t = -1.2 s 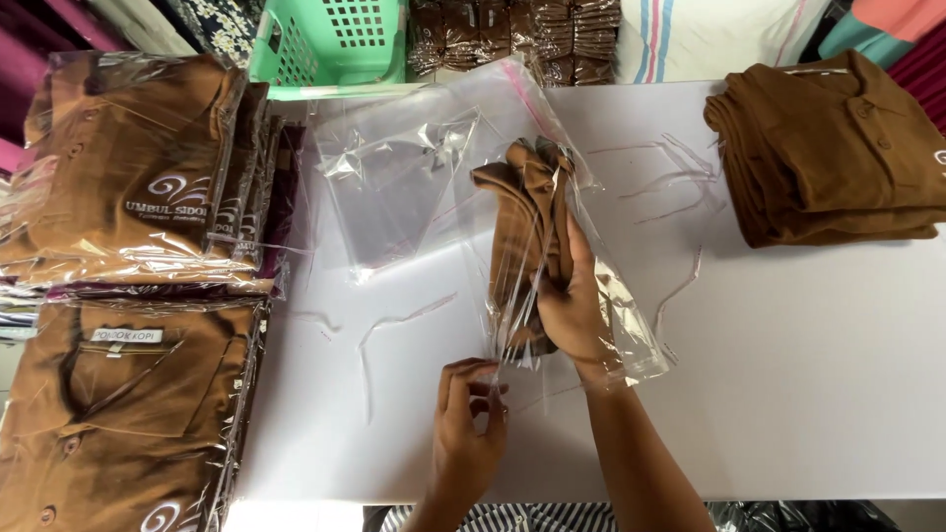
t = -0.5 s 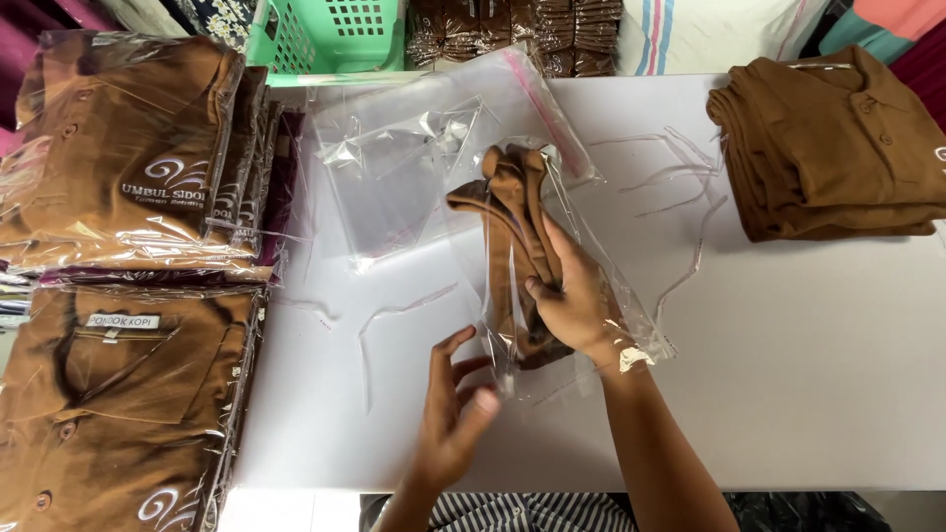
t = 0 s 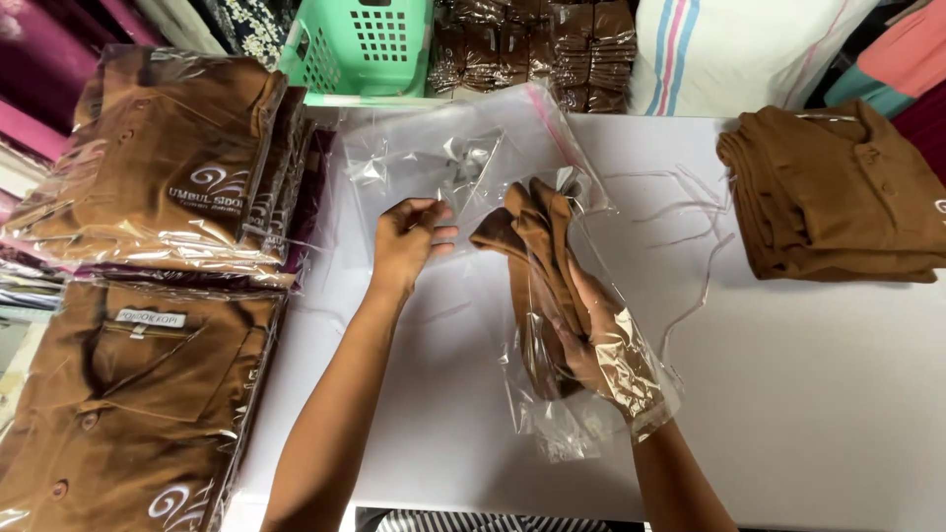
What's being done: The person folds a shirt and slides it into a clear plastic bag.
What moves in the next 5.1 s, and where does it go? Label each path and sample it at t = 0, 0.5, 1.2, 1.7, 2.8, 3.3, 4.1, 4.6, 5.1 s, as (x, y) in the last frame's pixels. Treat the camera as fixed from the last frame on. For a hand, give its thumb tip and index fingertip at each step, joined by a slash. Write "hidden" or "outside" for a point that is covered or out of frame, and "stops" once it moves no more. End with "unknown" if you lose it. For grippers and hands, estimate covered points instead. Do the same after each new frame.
folded brown polo shirt: (544, 288) (548, 303) (547, 298) (547, 305) (542, 313) (542, 312) (546, 308) stops
clear plastic bag: (565, 310) (568, 320) (571, 316) (562, 314) (547, 316) stops
left hand: (441, 205)/(444, 205) (394, 186)/(490, 194) (418, 193)/(489, 209) (452, 220)/(454, 214) (443, 213)/(437, 210) (452, 229)/(439, 215) (437, 234)/(434, 216) (430, 226)/(424, 208) (454, 266)/(426, 270)
right hand: (560, 334)/(588, 283) (551, 339)/(554, 272) (566, 330)/(575, 260) (590, 333)/(561, 295) (488, 322)/(473, 291) (459, 297)/(446, 254) (497, 283)/(514, 228) (539, 393)/(537, 331) (640, 311)/(630, 299)

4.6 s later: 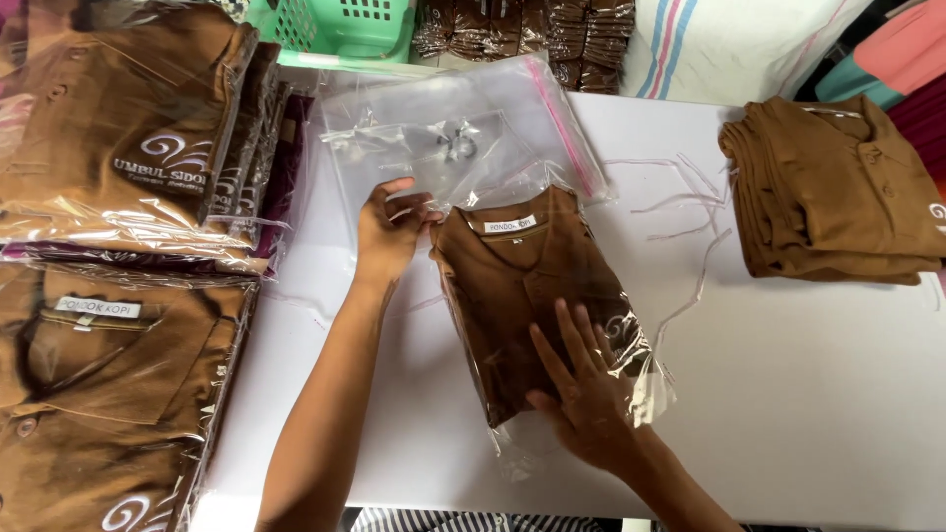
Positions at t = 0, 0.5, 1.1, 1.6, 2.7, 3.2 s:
clear plastic bag: (542, 307) (545, 312) (544, 319) (544, 322) (543, 326) (540, 331)
left hand: (418, 207)/(412, 187) (445, 254)/(413, 256) (465, 279)/(440, 262) (473, 243)/(459, 224) (471, 228)/(460, 217) (441, 202)/(458, 209)
right hand: (533, 391)/(534, 327) (638, 305)/(627, 293) (628, 329)/(625, 312) (603, 241)/(611, 228) (597, 230)/(603, 228) (610, 210)/(614, 221)

